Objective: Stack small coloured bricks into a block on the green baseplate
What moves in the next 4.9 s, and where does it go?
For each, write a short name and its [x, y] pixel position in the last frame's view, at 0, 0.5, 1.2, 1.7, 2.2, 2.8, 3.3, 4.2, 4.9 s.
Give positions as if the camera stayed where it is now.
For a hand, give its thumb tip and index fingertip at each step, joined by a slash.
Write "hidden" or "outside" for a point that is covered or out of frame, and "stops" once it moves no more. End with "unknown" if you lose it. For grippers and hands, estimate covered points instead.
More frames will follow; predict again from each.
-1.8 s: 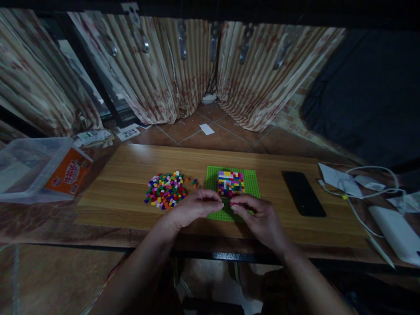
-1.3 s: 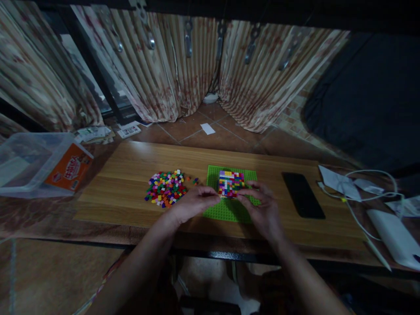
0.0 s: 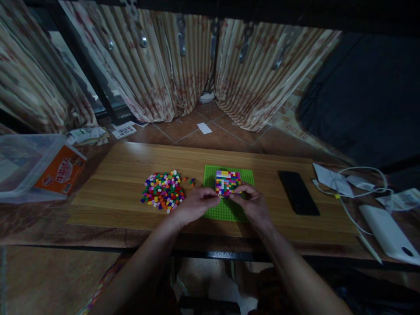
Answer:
small white brick: hidden [224, 201] [240, 196] [239, 195] [234, 195] [233, 195] hidden hidden hidden
left hand: [223, 199]/[220, 204] [226, 203]/[221, 207] [225, 201]/[221, 203] [223, 198]/[219, 201] [219, 196]/[216, 200] [222, 199]/[218, 203] [227, 198]/[222, 204] [230, 200]/[223, 209] [232, 200]/[227, 206]
right hand: [231, 193]/[234, 194] [226, 206]/[221, 200] [243, 195]/[241, 191] [244, 195]/[239, 192] [236, 196]/[235, 194] [234, 194]/[236, 192] [239, 193]/[238, 189] [228, 206]/[224, 204] [231, 205]/[226, 202]

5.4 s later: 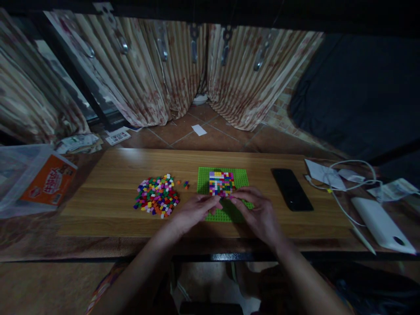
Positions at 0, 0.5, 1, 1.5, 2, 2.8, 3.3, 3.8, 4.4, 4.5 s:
small yellow brick: hidden hidden hidden [206, 206] [212, 210] [236, 195] [233, 194] [233, 194] hidden hidden
left hand: [222, 197]/[221, 210] [216, 198]/[215, 207] [216, 201]/[213, 210] [210, 187]/[218, 203] [209, 186]/[224, 199] [206, 190]/[205, 195] [210, 193]/[209, 198] [213, 193]/[212, 192] [214, 196]/[212, 197] [215, 198]/[213, 197]
right hand: [233, 201]/[229, 198] [230, 198]/[229, 196] [229, 195]/[235, 194] [229, 193]/[236, 193] [214, 214]/[208, 209] [238, 196]/[236, 198] [233, 194]/[234, 198] [230, 192]/[235, 195] [231, 183]/[232, 177] [228, 185]/[231, 176]

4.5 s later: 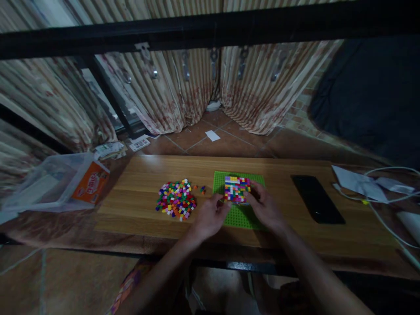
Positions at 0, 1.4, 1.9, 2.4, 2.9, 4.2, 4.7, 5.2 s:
left hand: [231, 203]/[229, 203] [156, 184]/[161, 178] [159, 185]/[166, 178] [151, 182]/[155, 177] [154, 185]/[157, 178] [176, 186]/[179, 181] [189, 188]/[191, 182] [239, 203]/[227, 186]
right hand: [244, 191]/[246, 181] [186, 191]/[191, 182] [178, 191]/[179, 185] [176, 228]/[189, 202] [183, 219]/[190, 203] [187, 213]/[186, 212] [198, 209]/[192, 209] [253, 182]/[248, 179]

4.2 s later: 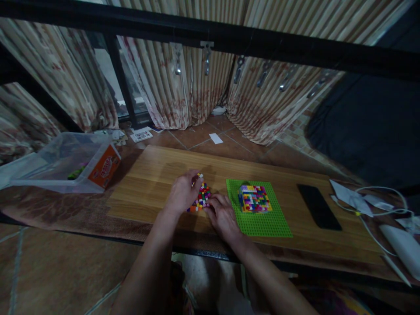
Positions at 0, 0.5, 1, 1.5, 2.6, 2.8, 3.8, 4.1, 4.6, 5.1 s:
small red brick: hidden hidden hidden hidden hidden hidden hidden [218, 195] [230, 197] [239, 200]
left hand: [201, 179]/[202, 174] [214, 183]/[213, 177] [259, 201]/[244, 186] [260, 211]/[250, 189] [252, 203]/[251, 193] [252, 203]/[250, 193] [209, 201]/[214, 203] [216, 199]/[218, 201] [232, 200]/[232, 202] [243, 203]/[238, 208]
right hand: [206, 207]/[204, 205] [224, 202]/[217, 201] [274, 184]/[268, 180] [268, 188]/[262, 189] [251, 189]/[243, 186] [250, 189]/[243, 186] [262, 188]/[256, 184] [261, 188]/[254, 186] [249, 199]/[242, 198] [243, 204]/[239, 205]

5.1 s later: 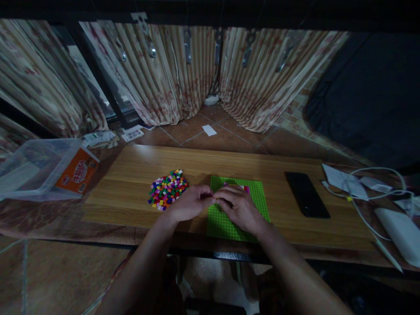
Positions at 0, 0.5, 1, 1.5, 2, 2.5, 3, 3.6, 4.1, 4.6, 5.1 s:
small red brick: [213, 197] [214, 197] [230, 186] [228, 183] hidden hidden hidden hidden hidden hidden hidden
left hand: [216, 200]/[213, 204] [217, 199]/[215, 204] [218, 195]/[220, 195] [226, 201]/[227, 185] [225, 201]/[228, 186] [226, 202]/[229, 187] [195, 190]/[200, 186] [183, 192]/[188, 192] [203, 189]/[207, 193] [210, 207]/[213, 204] [207, 208]/[211, 211]
right hand: [216, 200]/[212, 202] [218, 200]/[213, 202] [233, 188]/[228, 189] [231, 184]/[227, 186] [230, 184]/[226, 186] [229, 184]/[225, 186] [227, 187]/[226, 182] [224, 183]/[221, 183] [225, 186]/[220, 185] stops

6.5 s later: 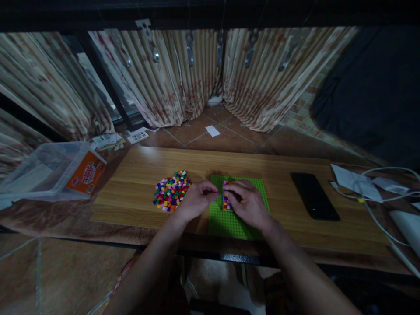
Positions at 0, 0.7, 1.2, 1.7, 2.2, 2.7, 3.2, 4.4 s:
small purple-pink brick: [218, 192] [221, 189] [234, 182] [229, 183] [229, 182] hidden hidden hidden
left hand: [218, 195]/[219, 195] [226, 194]/[224, 190] [224, 195]/[225, 188] [224, 199]/[227, 184] [223, 200]/[227, 182] [222, 200]/[228, 184] [221, 202]/[226, 183] [184, 199]/[189, 201]
right hand: [226, 193]/[221, 192] [223, 196]/[219, 194] [236, 183]/[231, 183] [233, 183]/[227, 184] [231, 183]/[227, 185] [230, 183]/[228, 184] [228, 179]/[227, 187] [232, 178]/[230, 184]

